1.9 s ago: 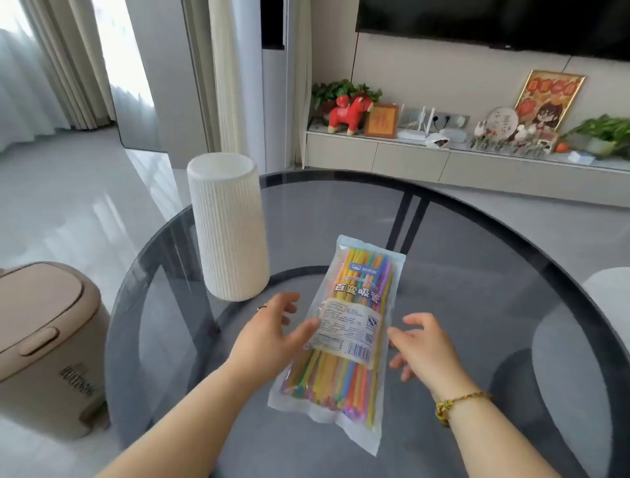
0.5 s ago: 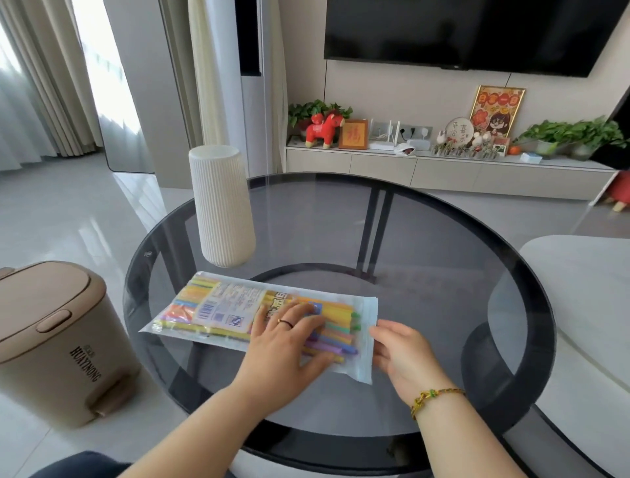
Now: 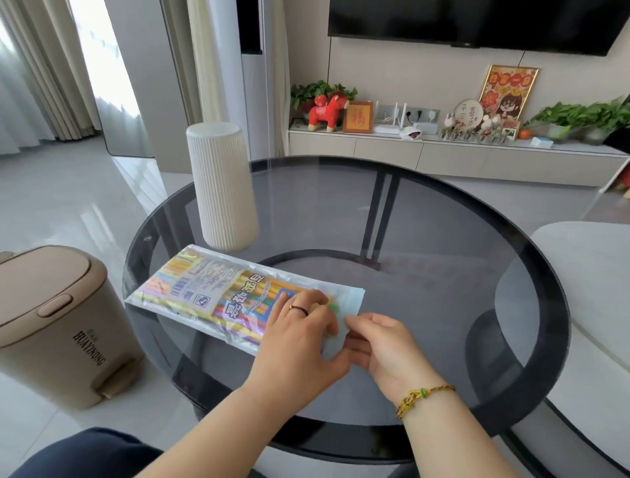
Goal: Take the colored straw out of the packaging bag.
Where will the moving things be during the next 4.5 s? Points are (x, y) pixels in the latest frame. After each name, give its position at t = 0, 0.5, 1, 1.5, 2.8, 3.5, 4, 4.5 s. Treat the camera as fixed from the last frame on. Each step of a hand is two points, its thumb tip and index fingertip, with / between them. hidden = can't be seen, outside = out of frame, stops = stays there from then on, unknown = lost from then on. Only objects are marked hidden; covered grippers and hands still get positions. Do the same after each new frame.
clear plastic straw bag: (246, 300) (231, 292) (221, 280) (216, 277) (217, 274) (218, 280) (207, 279) (205, 269)
left hand: (341, 355)/(327, 338) (312, 348)/(309, 342) (291, 330)/(297, 325) (284, 326)/(279, 331) (266, 315)/(262, 325) (237, 305)/(228, 314) (199, 279)/(272, 275) (208, 261)/(247, 256)
right hand: (339, 319)/(343, 325) (319, 318)/(321, 326) (301, 322)/(294, 310) (290, 323)/(293, 309) (288, 337)/(281, 348) (289, 322)/(273, 311) (293, 297)/(276, 305) (284, 310)/(277, 325)

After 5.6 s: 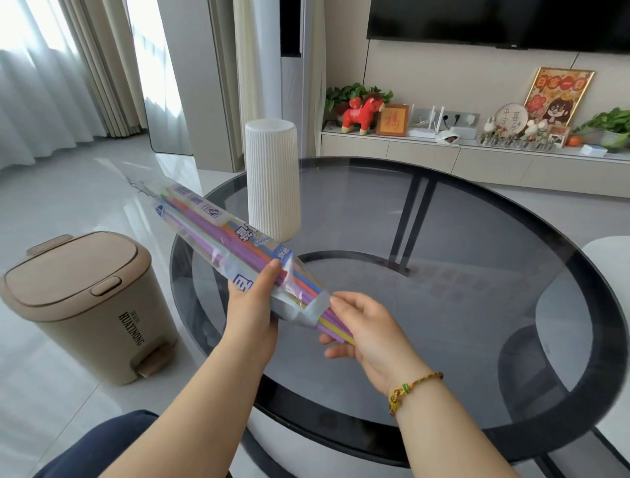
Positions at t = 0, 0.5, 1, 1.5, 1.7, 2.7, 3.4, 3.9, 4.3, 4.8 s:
clear plastic straw bag: (231, 242) (250, 281) (247, 275) (239, 281) (234, 282) (228, 288) (242, 301) (269, 295) (281, 291) (281, 291)
bunch of purple, blue, red and yellow straws: (281, 284) (284, 310) (294, 310) (310, 303) (318, 307) (342, 289) (416, 301) (551, 223) (454, 240) (434, 261)
left hand: (276, 261)/(265, 250) (253, 295)/(224, 249) (311, 327)/(311, 269) (321, 321)/(308, 264) (316, 331)/(303, 278) (302, 328)/(303, 283) (345, 336)/(325, 280) (370, 330)/(349, 279) (438, 327)/(420, 269) (441, 320)/(440, 317)
right hand: (325, 298)/(321, 295) (334, 307)/(339, 298) (317, 338)/(338, 316) (387, 301)/(375, 304) (413, 312)/(405, 310) (355, 312)/(362, 336) (452, 265)/(449, 275) (524, 187)/(532, 195) (422, 210)/(428, 217) (396, 252)/(408, 248)

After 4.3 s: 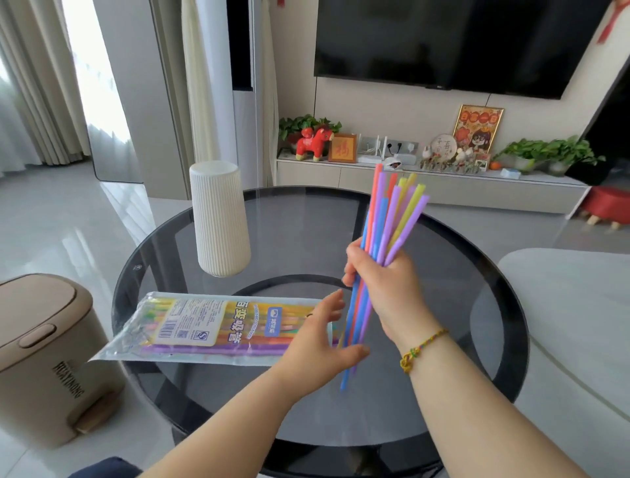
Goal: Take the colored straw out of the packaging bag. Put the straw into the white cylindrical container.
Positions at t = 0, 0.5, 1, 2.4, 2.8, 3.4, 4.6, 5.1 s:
white ribbed cylindrical container: (220, 219) (220, 219) (220, 219) (245, 217) (249, 228) (252, 226) (230, 227) (228, 230)
bunch of purple, blue, red and yellow straws: (372, 271) (360, 288) (380, 250) (358, 111) (305, 175) (288, 191) (222, 178) (222, 178)
left hand: (369, 347)/(354, 294) (372, 340)/(369, 338) (365, 330)/(353, 342) (263, 242)/(240, 183) (270, 260)/(248, 195) (272, 253)/(245, 196) (243, 233)/(203, 203) (264, 325)/(251, 292)
right hand: (347, 245)/(349, 253) (327, 283)/(334, 281) (333, 262)/(338, 262) (334, 97)/(325, 108) (274, 171)/(271, 175) (262, 179)/(261, 179) (317, 224)/(314, 220) (347, 320)/(341, 309)

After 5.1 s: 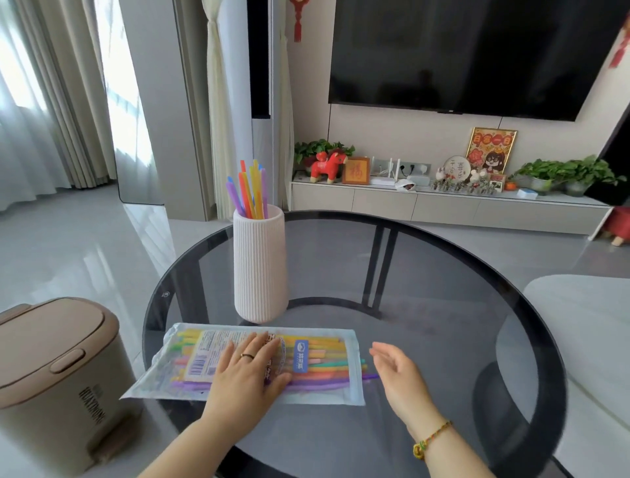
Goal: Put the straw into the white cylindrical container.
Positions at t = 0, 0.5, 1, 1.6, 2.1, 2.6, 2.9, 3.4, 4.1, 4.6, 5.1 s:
clear plastic straw bag: (254, 363) (254, 360) (258, 329) (201, 320) (207, 325) (210, 340) (210, 339) (249, 346) (262, 350) (223, 390) (221, 388)
bunch of purple and orange straws: hidden hidden hidden (238, 359) (247, 359) (259, 366) (264, 359) (301, 362) (318, 365) (307, 386) (345, 368)
left hand: (292, 359)/(277, 324) (294, 364)/(283, 327) (289, 373)/(295, 402) (225, 330)/(230, 309) (223, 326)/(229, 312) (216, 337)/(218, 328) (216, 335)/(217, 323) (197, 350)/(192, 341) (200, 354)/(154, 317) (318, 396)/(307, 335) (312, 386)/(306, 336)
right hand: (374, 354)/(366, 341) (345, 342)/(350, 347) (351, 345)/(351, 354) (325, 350)/(310, 348) (340, 335)/(323, 358) (350, 332)/(333, 356) (325, 335)/(309, 337) (349, 339)/(342, 344) (363, 343)/(357, 351) (354, 352)/(343, 366) (391, 331)/(387, 337)

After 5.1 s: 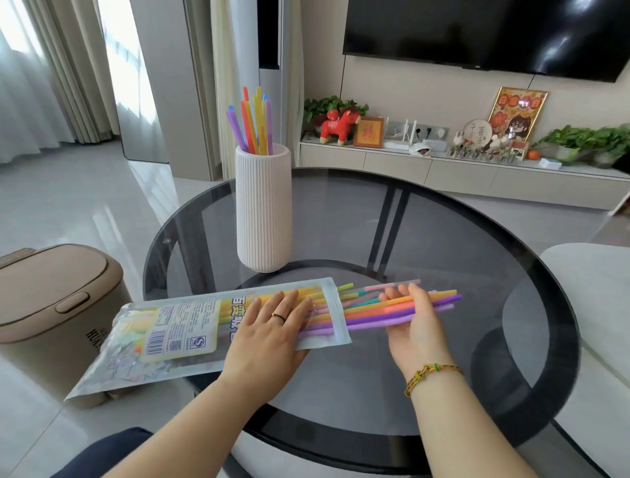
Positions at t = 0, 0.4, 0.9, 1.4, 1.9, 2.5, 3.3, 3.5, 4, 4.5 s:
clear plastic straw bag: (222, 330) (223, 329) (233, 314) (249, 311) stops
bunch of purple and orange straws: (349, 317) (372, 308) (468, 245) (385, 255) (405, 248) (374, 96) (294, 92) (281, 110) (274, 147) (273, 144)
left hand: (315, 332)/(310, 283) (316, 333)/(312, 286) (334, 336)/(321, 284) (387, 323)/(392, 322) (389, 322)/(379, 333) (278, 224)/(283, 196) (280, 169)/(254, 130) (276, 171)/(255, 132) (272, 172)/(254, 133) (279, 169)/(227, 126)
right hand: (400, 282)/(396, 287) (394, 276)/(394, 284) (459, 204)/(462, 213) (354, 237)/(358, 234) (375, 224)/(381, 227) (339, 82)/(340, 82) (274, 82)/(266, 85) (260, 100)/(260, 101) (257, 112)/(271, 112) (275, 100)/(287, 99)

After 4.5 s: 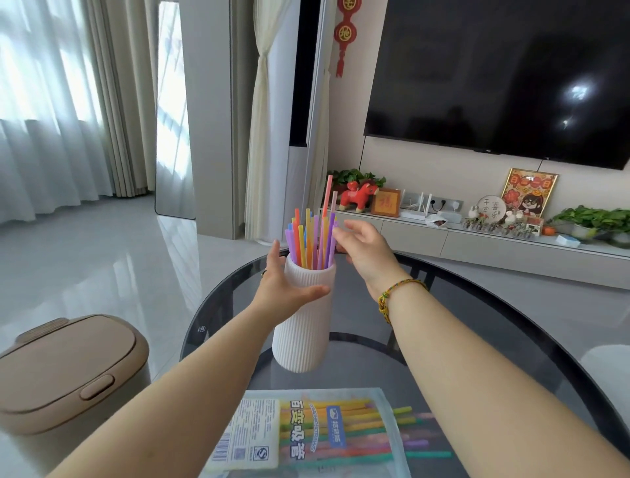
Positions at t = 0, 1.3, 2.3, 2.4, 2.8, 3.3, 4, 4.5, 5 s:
clear plastic straw bag: (288, 434) (288, 434) (263, 425) (261, 425) (264, 430) (271, 438) (271, 434) (278, 453) (278, 453)
bunch of pink, green and yellow straws: (359, 437) (359, 437) (365, 451) (386, 451) (391, 453) (426, 441) (541, 380) (493, 389) (434, 418)
left hand: (329, 285)/(279, 237) (299, 336)/(281, 308) outside/(352, 403) outside/(348, 403) outside/(351, 408) outside/(357, 410) outside/(358, 411) (408, 426)/(412, 401) (441, 418)/(433, 427)
right hand: (331, 226)/(337, 218) (393, 323)/(386, 314) (422, 444)/(408, 432) (440, 445)/(425, 432) (417, 461)/(398, 418) (450, 429)/(434, 417) (540, 350)/(527, 344) (511, 379)/(515, 383) (448, 359)/(450, 376)

